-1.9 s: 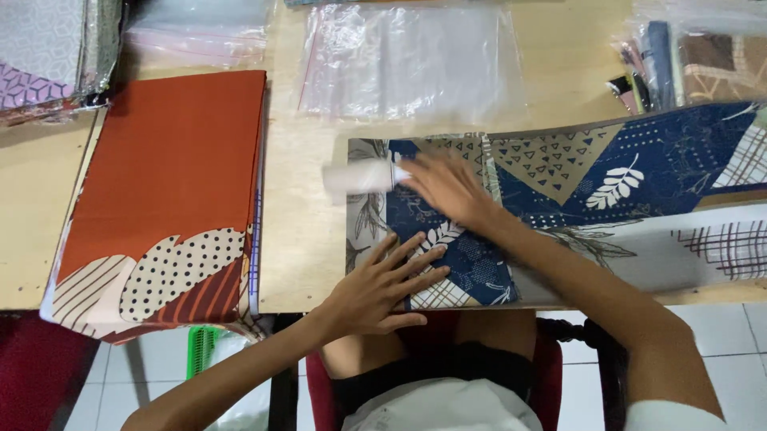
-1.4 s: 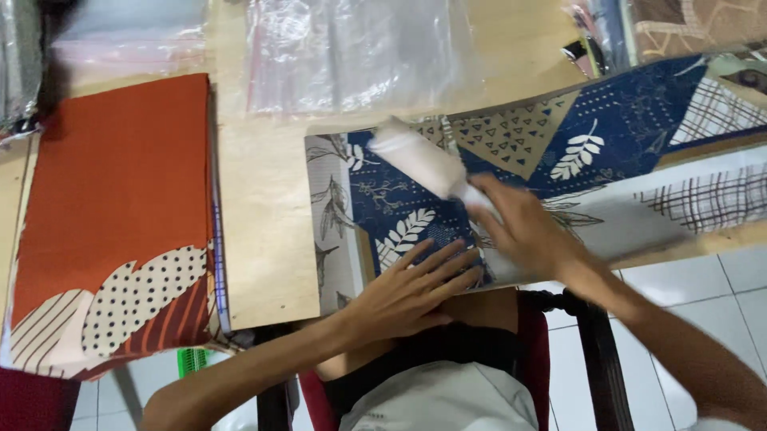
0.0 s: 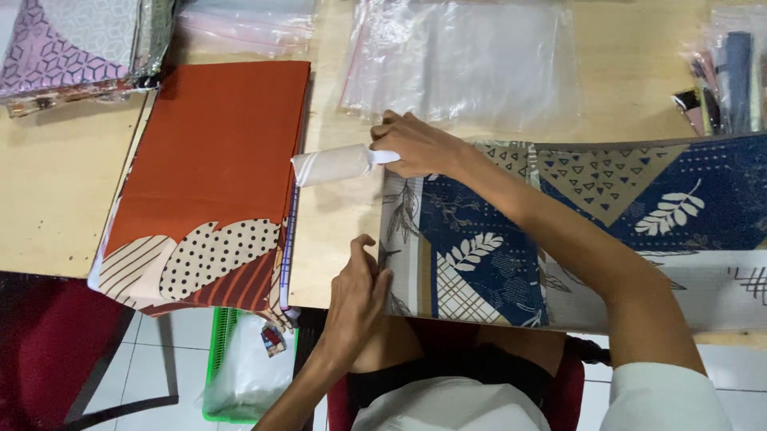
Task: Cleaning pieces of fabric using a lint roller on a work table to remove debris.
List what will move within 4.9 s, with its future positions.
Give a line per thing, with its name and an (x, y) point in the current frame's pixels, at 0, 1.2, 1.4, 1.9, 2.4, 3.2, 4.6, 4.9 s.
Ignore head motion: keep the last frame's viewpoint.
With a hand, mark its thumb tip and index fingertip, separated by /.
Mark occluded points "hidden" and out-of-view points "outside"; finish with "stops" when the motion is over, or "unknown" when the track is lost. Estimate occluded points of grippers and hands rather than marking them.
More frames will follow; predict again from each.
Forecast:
white lint roller: (350, 162) (348, 125) (530, 130) (535, 318) (568, 317) (593, 308) (653, 186) (554, 223)
navy and grey leaf-patterned fabric: (587, 227) (614, 243) (623, 253) stops
left hand: (386, 270)/(376, 245) (391, 272)/(360, 227) (507, 329)/(532, 291) (502, 320)/(525, 303) (510, 286)/(514, 238) (513, 285)/(516, 235) (515, 206)/(516, 157) (511, 203)/(515, 155)
right hand: (393, 160)/(390, 163) (389, 155)/(380, 129) (520, 189)/(513, 179) (540, 358)/(517, 353) (575, 377)/(574, 351) (595, 360)/(577, 346) (637, 231)/(646, 217) (555, 269)/(560, 245)

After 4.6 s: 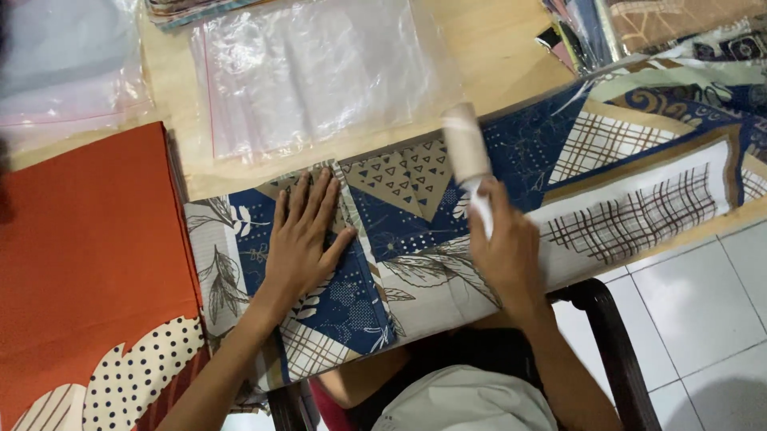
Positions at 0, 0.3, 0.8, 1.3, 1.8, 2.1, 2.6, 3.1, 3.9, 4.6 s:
white lint roller: (471, 164) (406, 225) (388, 328) (525, 290) (519, 293) (453, 321) (593, 281) (656, 275) (463, 262) (448, 220)
left hand: (358, 228)/(340, 178) (351, 228)/(336, 179) (353, 228)/(339, 178) (359, 233)/(337, 179) (398, 347)/(388, 290) (401, 347)/(389, 291) (400, 348)/(389, 291) (400, 351)/(390, 291) (403, 348)/(390, 291) (346, 256)/(320, 203)
right hand: (473, 213)/(477, 196) (423, 271)/(419, 245) (412, 376)/(401, 385) (520, 347)/(504, 352) (521, 347)/(504, 339) (471, 379)/(449, 381) (590, 333)/(574, 330) (644, 320)/(624, 317) (479, 314)/(467, 304) (471, 260)/(478, 237)

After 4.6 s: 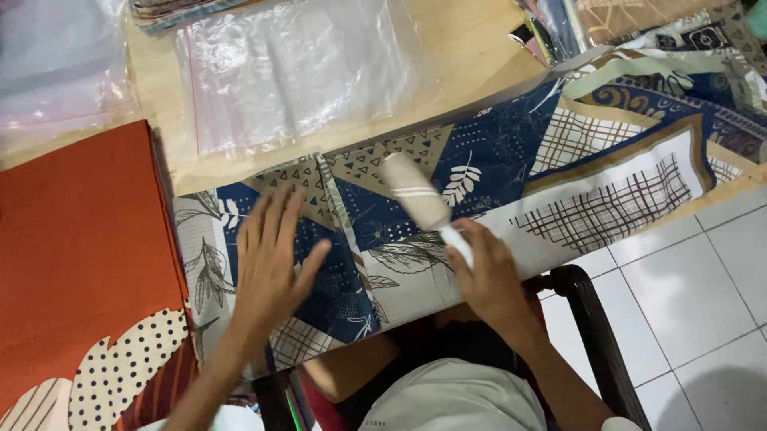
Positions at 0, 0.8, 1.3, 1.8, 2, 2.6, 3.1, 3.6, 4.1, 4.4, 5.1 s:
white lint roller: (428, 208) (452, 158) (379, 195) (355, 210) (425, 175) (423, 209) (401, 269) (414, 304) (424, 313) (516, 283) (463, 288)
left hand: (327, 243)/(302, 191) (323, 217)/(304, 170) (321, 218)/(303, 170) (323, 218)/(306, 172) (323, 221)/(306, 173) (320, 224)/(300, 172) (318, 225)/(299, 172) (321, 225)/(302, 171) (321, 224)/(304, 170) (320, 223)/(304, 172) (333, 279)/(321, 236)
right hand: (451, 247)/(457, 224) (465, 198)/(466, 180) (402, 241)/(390, 229) (373, 259)/(361, 258) (431, 220)/(419, 216) (435, 259)/(420, 255) (416, 320)/(405, 311) (425, 358)/(413, 354) (437, 373)/(421, 366) (513, 334)/(501, 327) (468, 338)/(456, 337)

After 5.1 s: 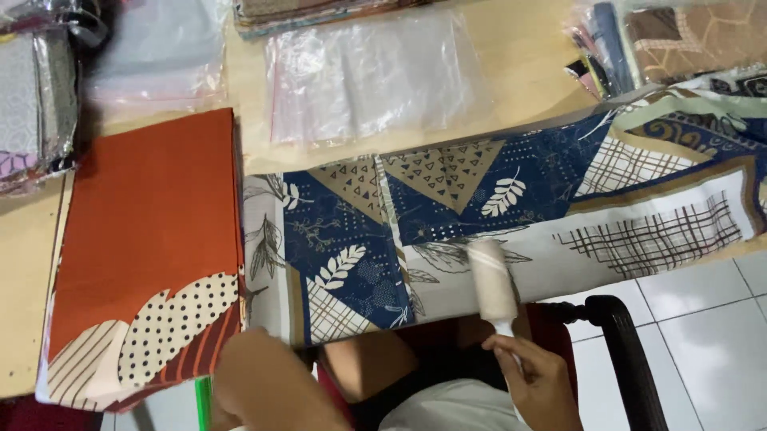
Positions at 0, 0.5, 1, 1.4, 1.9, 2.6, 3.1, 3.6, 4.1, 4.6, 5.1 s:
white lint roller: (497, 302) (436, 323) (440, 338) (552, 304) (551, 305) (456, 199) (431, 213) (545, 86) (512, 51) (525, 48) (525, 48)
navy and grey leaf-patterned fabric: (503, 229) (503, 229) (503, 229) (503, 229) (503, 229) (503, 229) (503, 229) (503, 229) (503, 229) (503, 229) (475, 234)
left hand: (391, 255)/(383, 218) (361, 224)/(369, 211) (363, 337)/(401, 318) (306, 371)/(365, 374) (397, 181)/(399, 167) (365, 187)/(366, 169) (365, 187)/(365, 168) (361, 187)/(365, 170) (282, 320)/(246, 291) (264, 322)/(247, 340) (255, 341)/(239, 340)
right hand: (498, 351)/(486, 350) (446, 369)/(434, 364) (455, 382)/(441, 380) (539, 344)/(532, 333) (535, 344)/(524, 338) (460, 237)/(446, 234) (441, 253)/(426, 248) (527, 119)/(522, 124) (502, 93)/(502, 82) (293, 215)/(240, 232) (253, 204)/(248, 211)

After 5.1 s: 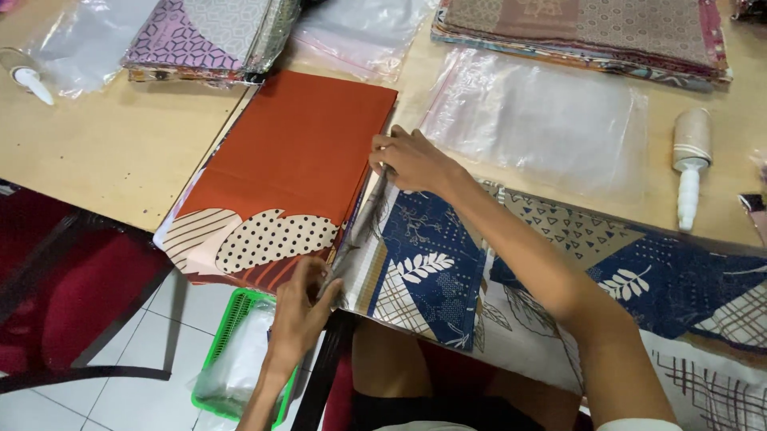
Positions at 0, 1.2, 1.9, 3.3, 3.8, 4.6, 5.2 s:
navy and grey leaf-patterned fabric: (581, 305) (614, 322) (686, 338) (674, 337) (675, 337) (670, 331) (670, 331)
left hand: (341, 281)/(330, 273) (378, 283)/(361, 275) (557, 359)/(599, 368) (488, 347)/(485, 346) (468, 347)/(492, 345) (563, 420)/(618, 389) (555, 410)/(614, 385)
right hand: (391, 172)/(385, 175) (442, 103)/(431, 109) (657, 173)/(643, 177) (644, 235)/(651, 219) (646, 234)/(642, 219) (507, 247)/(497, 202) (491, 247)/(478, 205)

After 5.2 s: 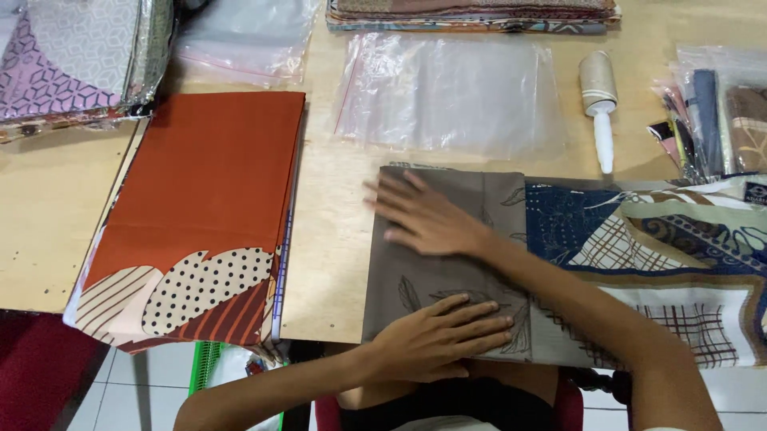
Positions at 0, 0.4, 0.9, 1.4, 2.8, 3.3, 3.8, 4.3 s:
white lint roller: (599, 103) (599, 103) (556, 103) (410, 187) (414, 336) (542, 354) (527, 257) (514, 169)
navy and grey leaf-patterned fabric: (563, 269) (563, 269) (563, 269) (563, 269) (563, 269) (563, 269) (592, 253) (591, 255)
left hand: (471, 372)/(508, 337) (440, 364)/(460, 302) (435, 354)/(463, 316) (432, 348)/(463, 321) (416, 280)/(410, 245) (443, 292)/(435, 254) (537, 390)/(581, 357) (526, 373)/(572, 344)
right hand: (384, 238)/(362, 200) (581, 132)/(648, 112) (568, 145)/(582, 139) (445, 201)/(439, 181) (409, 379)/(401, 366) (536, 394)/(518, 388) (567, 288)/(561, 265) (539, 179)/(538, 164)

